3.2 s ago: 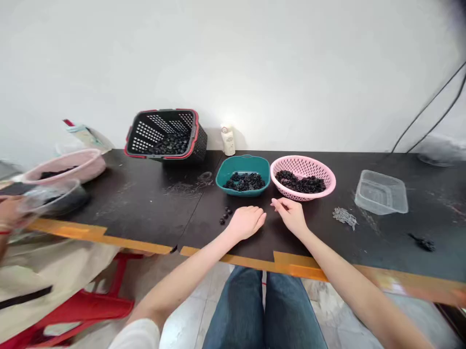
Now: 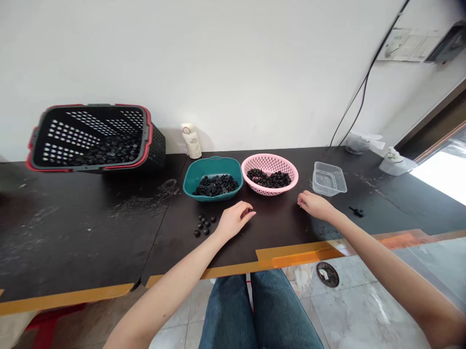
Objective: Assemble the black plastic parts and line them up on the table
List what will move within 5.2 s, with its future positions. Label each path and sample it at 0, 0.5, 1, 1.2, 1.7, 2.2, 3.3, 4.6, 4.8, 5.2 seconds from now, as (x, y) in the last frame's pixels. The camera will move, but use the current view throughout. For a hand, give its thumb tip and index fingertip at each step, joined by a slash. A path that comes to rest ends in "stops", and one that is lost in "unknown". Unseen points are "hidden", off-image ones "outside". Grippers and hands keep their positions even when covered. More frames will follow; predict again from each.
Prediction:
small metal pin: hidden hidden hidden (303, 200) (260, 193) (250, 204) (245, 205) hidden hidden hidden
left hand: (255, 213)/(253, 211) (254, 215)/(253, 213) (254, 214)/(252, 212) (254, 215)/(253, 213) (250, 207)/(251, 206) (249, 207)/(250, 207) (242, 202)/(247, 211) (250, 212)/(248, 209) stops
right hand: (301, 202)/(301, 204) (299, 205)/(300, 206) (299, 203)/(300, 206) (305, 200)/(305, 202) (266, 194)/(262, 192) (254, 206)/(250, 207) (256, 183)/(257, 181) (254, 204)/(253, 201) stops

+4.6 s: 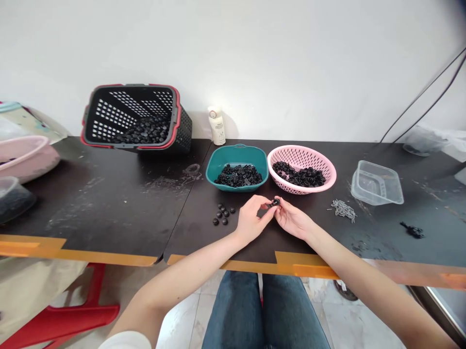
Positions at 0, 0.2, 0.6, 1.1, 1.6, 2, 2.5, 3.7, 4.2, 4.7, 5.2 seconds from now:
right hand: (279, 200)/(278, 197) (278, 201)/(277, 198) (277, 202)/(277, 198) (276, 203)/(274, 204) (276, 205)/(272, 201) (279, 203)/(276, 202) (277, 205)/(275, 205) (277, 207)/(281, 206) (277, 205)/(286, 208) (277, 206)/(282, 204) (273, 216)/(275, 207)

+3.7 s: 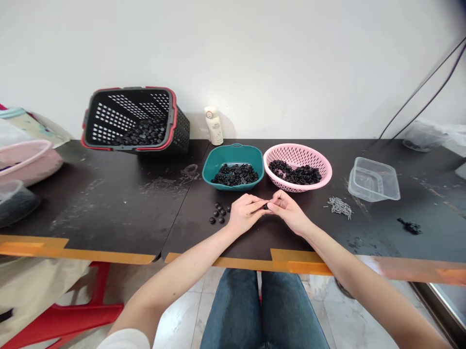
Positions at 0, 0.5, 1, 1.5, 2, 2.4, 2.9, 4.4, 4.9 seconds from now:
left hand: (268, 211)/(270, 203) (272, 211)/(272, 199) (269, 206)/(273, 198) (269, 212)/(270, 206) (269, 209)/(267, 195) (260, 209)/(263, 197) (229, 220)/(237, 215) (280, 200)/(283, 198) (274, 198)/(277, 192)
right hand: (270, 205)/(275, 204) (271, 204)/(280, 206) (270, 204)/(276, 202) (267, 214)/(269, 205) (266, 214)/(267, 198) (269, 206)/(267, 196) (270, 203)/(267, 201) (326, 205)/(325, 207) (282, 184)/(279, 179)

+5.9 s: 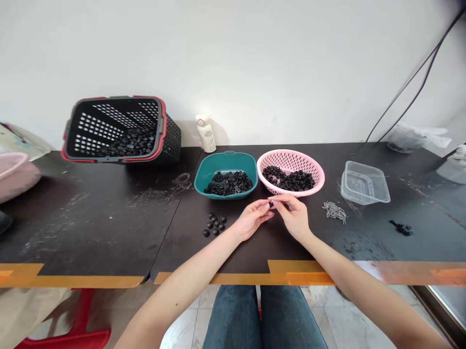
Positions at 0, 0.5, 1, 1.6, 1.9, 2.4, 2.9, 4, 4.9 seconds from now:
small black plastic part: hidden hidden hidden hidden hidden hidden (278, 172) (270, 200) (269, 202)
right hand: (276, 203)/(272, 200) (276, 204)/(271, 201) (276, 203)/(272, 201) (273, 203)/(268, 200) (275, 205)/(269, 200) (266, 177)/(271, 179) (277, 174)/(277, 173) (274, 201)/(271, 197) (273, 201)/(272, 200)

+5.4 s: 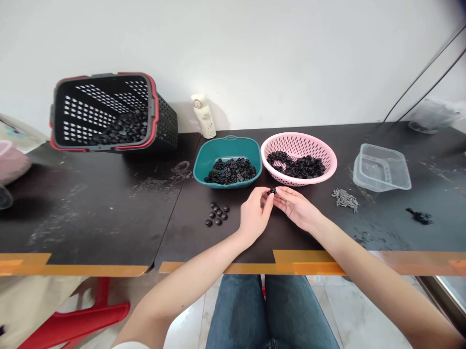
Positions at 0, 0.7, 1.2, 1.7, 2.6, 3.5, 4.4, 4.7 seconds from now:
small black plastic part: (271, 192) (270, 194) (272, 200) (276, 197) (273, 198) (276, 202) (272, 200) (273, 203)
small black plastic part: (274, 191) (272, 194) (275, 200) (279, 197) (276, 198) (278, 202) (273, 199) (275, 203)
left hand: (273, 198)/(271, 192) (277, 198)/(270, 192) (282, 205)/(273, 200) (278, 203)/(278, 194) (277, 204)/(278, 191) (280, 207)/(282, 196) (278, 204)/(280, 189) (279, 208)/(283, 192)
right hand: (277, 191)/(278, 190) (278, 192)/(272, 192) (277, 197)/(272, 198) (283, 196)/(283, 195) (280, 199)/(279, 194) (282, 200)/(293, 196) (282, 197)/(283, 193) (278, 205)/(288, 199)

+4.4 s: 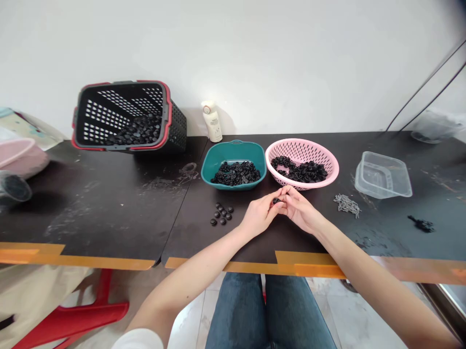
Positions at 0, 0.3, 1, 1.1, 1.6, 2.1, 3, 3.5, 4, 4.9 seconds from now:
left hand: (281, 206)/(284, 191) (282, 209)/(286, 194) (282, 210)/(287, 195) (282, 211)/(289, 196) (279, 205)/(281, 190) (267, 213)/(266, 207) (243, 177)/(243, 177) (245, 173)/(244, 170) (311, 219)/(301, 218) (288, 208)/(285, 202)
right hand: (285, 198)/(286, 195) (281, 206)/(290, 201) (282, 208)/(292, 205) (283, 209)/(294, 206) (287, 197)/(283, 194) (274, 205)/(271, 206) (275, 204)/(272, 205) (303, 201)/(298, 202) (340, 203)/(339, 203) (299, 201)/(294, 196)

